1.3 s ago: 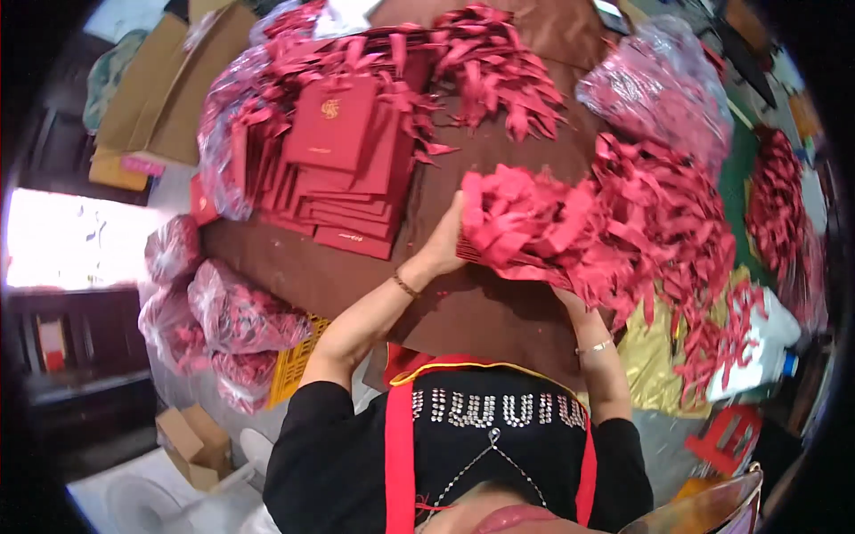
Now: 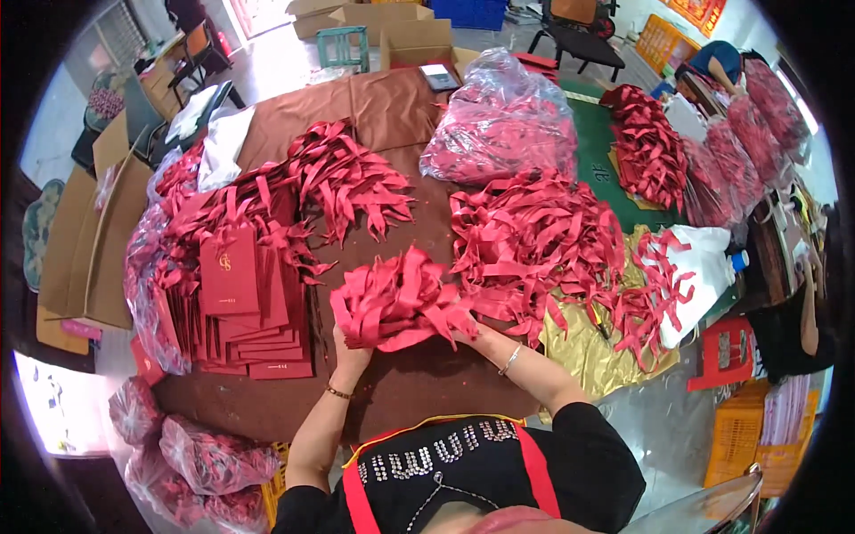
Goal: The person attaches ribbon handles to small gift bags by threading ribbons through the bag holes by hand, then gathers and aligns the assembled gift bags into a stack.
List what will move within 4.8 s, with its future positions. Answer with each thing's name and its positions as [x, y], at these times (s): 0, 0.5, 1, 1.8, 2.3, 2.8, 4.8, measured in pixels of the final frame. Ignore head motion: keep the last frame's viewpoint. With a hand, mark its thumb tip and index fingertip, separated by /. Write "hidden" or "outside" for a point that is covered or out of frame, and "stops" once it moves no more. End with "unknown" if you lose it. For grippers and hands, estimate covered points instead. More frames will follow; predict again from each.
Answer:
stack of red gift bags with ribbon handles: [401, 304] [394, 306] [401, 277] [393, 258] [424, 226] [423, 197] [406, 284]
left hand: [378, 324]/[357, 298] [365, 314]/[352, 291] [392, 316]/[361, 290] [385, 294]/[346, 260] [242, 206]/[251, 191] [424, 299]/[341, 243] [392, 324]/[352, 287]
right hand: [430, 294]/[413, 283] [420, 294]/[409, 273] [417, 323]/[409, 288] [401, 295]/[400, 265] [440, 257]/[447, 212] [431, 231]/[397, 224] [455, 293]/[424, 272]

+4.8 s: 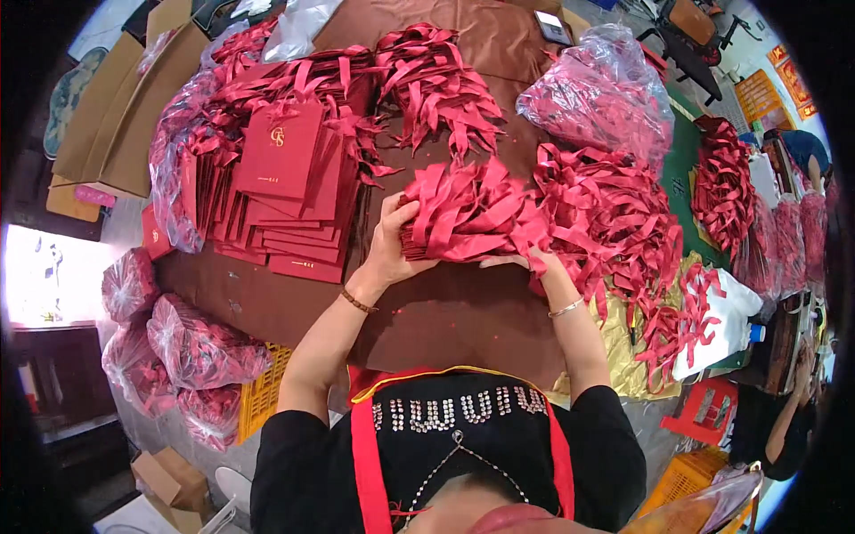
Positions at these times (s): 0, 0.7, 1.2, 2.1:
stack of red gift bags with ribbon handles: [470, 216] [463, 231] [466, 245] [466, 220]
right hand: [516, 243]/[487, 210] [473, 242]/[469, 209] [475, 247]/[475, 217] [497, 226]/[481, 213]

